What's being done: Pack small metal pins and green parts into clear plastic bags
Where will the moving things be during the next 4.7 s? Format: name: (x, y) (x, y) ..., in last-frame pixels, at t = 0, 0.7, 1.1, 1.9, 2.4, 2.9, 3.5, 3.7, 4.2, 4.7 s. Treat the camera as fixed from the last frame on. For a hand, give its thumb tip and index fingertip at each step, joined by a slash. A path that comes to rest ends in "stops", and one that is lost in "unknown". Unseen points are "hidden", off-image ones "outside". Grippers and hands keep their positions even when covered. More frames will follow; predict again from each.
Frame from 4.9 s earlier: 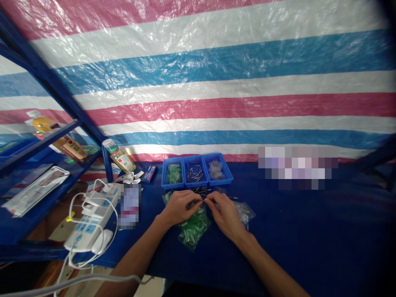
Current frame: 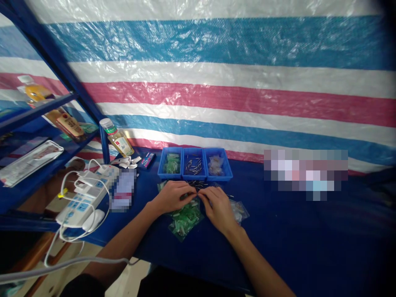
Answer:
small dark metal pin: (197, 192) (197, 192) (197, 192) (192, 182) (193, 177) (193, 183) (193, 183) (193, 182) (193, 181) hidden
left hand: (195, 196)/(196, 195) (194, 195)/(195, 195) (194, 195)/(195, 195) (189, 188)/(190, 186) (191, 180)/(192, 181) (190, 187)/(191, 187) (190, 187)/(190, 186) (188, 185)/(189, 185) (187, 184)/(186, 183) (182, 171)/(184, 165)
right hand: (201, 195)/(198, 197) (201, 195)/(197, 194) (201, 196)/(197, 193) (196, 183)/(193, 187) (196, 181)/(194, 183) (196, 184)/(194, 184) (198, 182)/(196, 189) (197, 184)/(197, 183) (201, 181)/(200, 182) (207, 178)/(205, 177)

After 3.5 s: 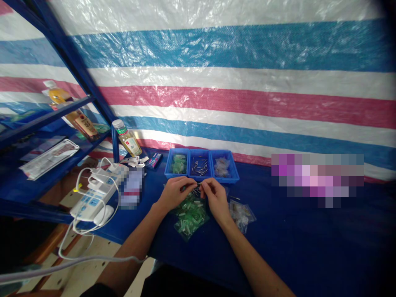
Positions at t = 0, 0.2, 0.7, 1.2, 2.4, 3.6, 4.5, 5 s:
blue three-compartment parts tray: (200, 166) (200, 166) (200, 166) (200, 165) (209, 168) stops
left hand: (196, 186)/(196, 186) (195, 185)/(195, 185) (193, 183)/(192, 183) (189, 171)/(190, 165) (187, 185)/(188, 170) (201, 224)/(201, 195) (200, 223)/(201, 196) (200, 221)/(201, 196)
right hand: (204, 182)/(202, 189) (203, 184)/(203, 183) (207, 181)/(206, 182) (213, 178)/(211, 177) (239, 196)/(236, 189) (264, 192)/(267, 178) (275, 187)/(281, 178) (283, 195)/(281, 182)

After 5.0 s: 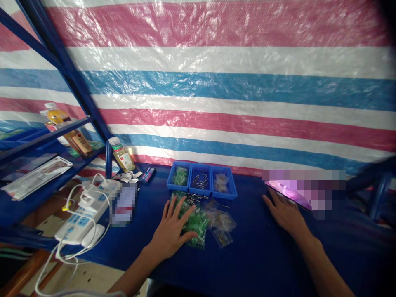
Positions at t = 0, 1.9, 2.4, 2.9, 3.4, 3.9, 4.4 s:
left hand: (195, 234)/(195, 207) (181, 212)/(184, 205) (180, 212)/(184, 206) (190, 206)/(193, 203) (189, 199)/(190, 198) (188, 192)/(192, 186) (187, 187)/(190, 183)

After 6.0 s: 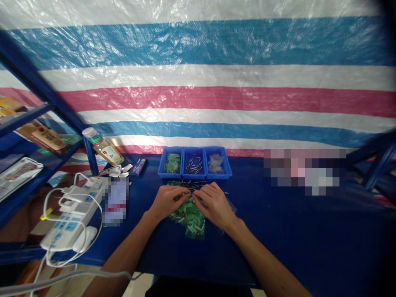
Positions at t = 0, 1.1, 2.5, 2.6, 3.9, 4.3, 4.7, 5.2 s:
left hand: (189, 197)/(190, 194) (189, 196)/(190, 194) (188, 195)/(189, 193) (188, 195)/(189, 193) (183, 183)/(184, 172) (185, 191)/(190, 181) stops
right hand: (195, 197)/(195, 200) (195, 195)/(191, 194) (196, 193)/(194, 194) (196, 194)/(194, 194) (239, 185)/(239, 180) (261, 189)/(275, 178) (258, 182)/(272, 172) (258, 177)/(267, 167)

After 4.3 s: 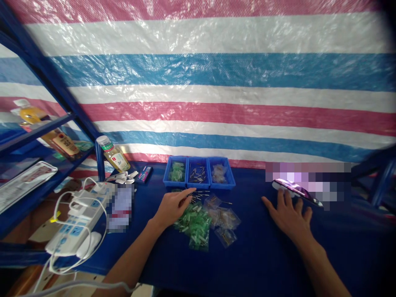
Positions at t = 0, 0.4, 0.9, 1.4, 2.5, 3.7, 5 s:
small clear plastic bag: (213, 203) (213, 203) (213, 203) (213, 203) (210, 204) (198, 203) (201, 202)
left hand: (190, 199)/(195, 190) (189, 198)/(195, 190) (189, 198)/(195, 190) (188, 198)/(194, 190) (189, 199)/(194, 194) (192, 200)/(194, 202) (191, 200)/(197, 198)
right hand: (265, 201)/(279, 190) (262, 193)/(276, 184) (261, 189)/(270, 179) (258, 185)/(271, 177) (214, 202)/(213, 203) (208, 206)/(200, 202) (209, 204)/(202, 198)

